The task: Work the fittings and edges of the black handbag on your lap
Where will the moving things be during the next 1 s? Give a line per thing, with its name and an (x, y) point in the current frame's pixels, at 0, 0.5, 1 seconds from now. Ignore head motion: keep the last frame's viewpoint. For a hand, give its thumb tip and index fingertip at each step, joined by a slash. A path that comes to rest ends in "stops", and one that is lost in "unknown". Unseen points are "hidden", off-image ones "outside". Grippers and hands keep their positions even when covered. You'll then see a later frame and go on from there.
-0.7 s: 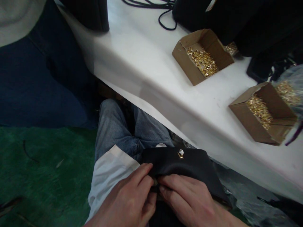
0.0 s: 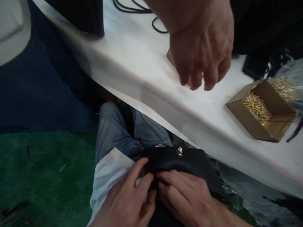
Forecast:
left hand: (144, 189)/(152, 178) (141, 191)/(149, 181) (139, 189)/(149, 191)
right hand: (166, 192)/(162, 197) (165, 188)/(161, 195) (162, 188)/(153, 188)

